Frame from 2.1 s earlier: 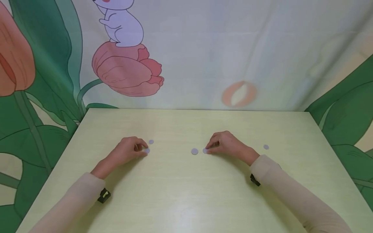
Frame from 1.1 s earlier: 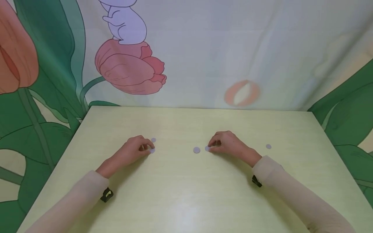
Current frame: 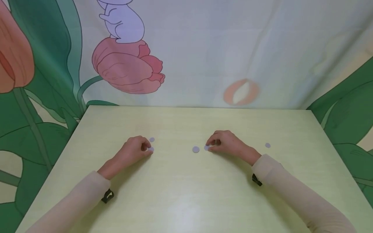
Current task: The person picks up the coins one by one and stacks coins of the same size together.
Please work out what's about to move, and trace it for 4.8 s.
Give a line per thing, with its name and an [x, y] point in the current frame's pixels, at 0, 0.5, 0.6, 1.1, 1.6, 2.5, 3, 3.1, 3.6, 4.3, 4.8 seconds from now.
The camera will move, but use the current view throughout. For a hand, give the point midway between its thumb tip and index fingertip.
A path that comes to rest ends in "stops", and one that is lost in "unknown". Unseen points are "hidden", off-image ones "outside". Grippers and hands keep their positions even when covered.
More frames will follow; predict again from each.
medium silver coin: [151, 150] [153, 149] [153, 148] [157, 148] [157, 148] [164, 145] [180, 144] [184, 145] [195, 144] [204, 145] [204, 146]
left hand: [151, 146] [152, 146] [153, 145] [157, 146] [158, 146] [164, 143] [178, 142] [181, 143] [191, 142] [199, 143] [200, 145]

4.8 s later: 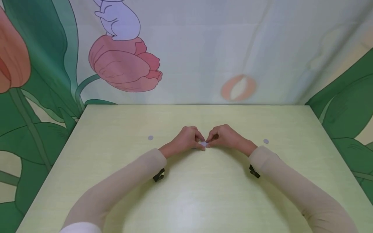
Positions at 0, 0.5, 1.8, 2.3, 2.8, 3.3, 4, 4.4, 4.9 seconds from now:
right hand: [200, 142] [201, 142] [202, 142] [214, 135] [236, 133] [245, 134] [253, 138] stops

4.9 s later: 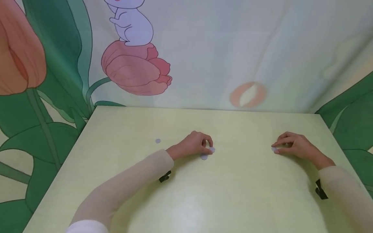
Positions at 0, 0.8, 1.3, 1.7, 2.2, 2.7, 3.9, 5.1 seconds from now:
small silver coin: [274, 149] [274, 151] [274, 151] [265, 148] [253, 146] [247, 148] [225, 154] [223, 156]
right hand: [260, 146] [259, 147] [259, 147] [251, 145] [242, 144] [237, 145] [217, 151] [216, 153]

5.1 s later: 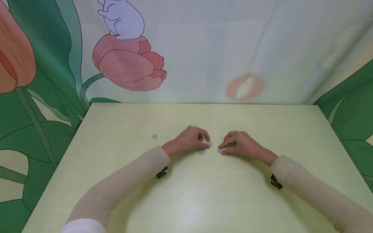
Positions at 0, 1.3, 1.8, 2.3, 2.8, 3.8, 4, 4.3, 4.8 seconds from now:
left hand: [203, 142] [155, 131] [154, 135] [155, 135] [155, 136] [158, 135] stops

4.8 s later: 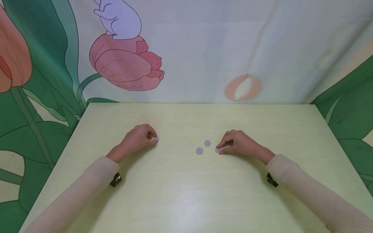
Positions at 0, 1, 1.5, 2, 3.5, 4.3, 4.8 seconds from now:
small silver coin: [156, 139] [175, 137] [183, 134] [188, 138] [217, 150] stops
left hand: [156, 137] [172, 135] [180, 133] [184, 136] [209, 147] [211, 147] [200, 142]

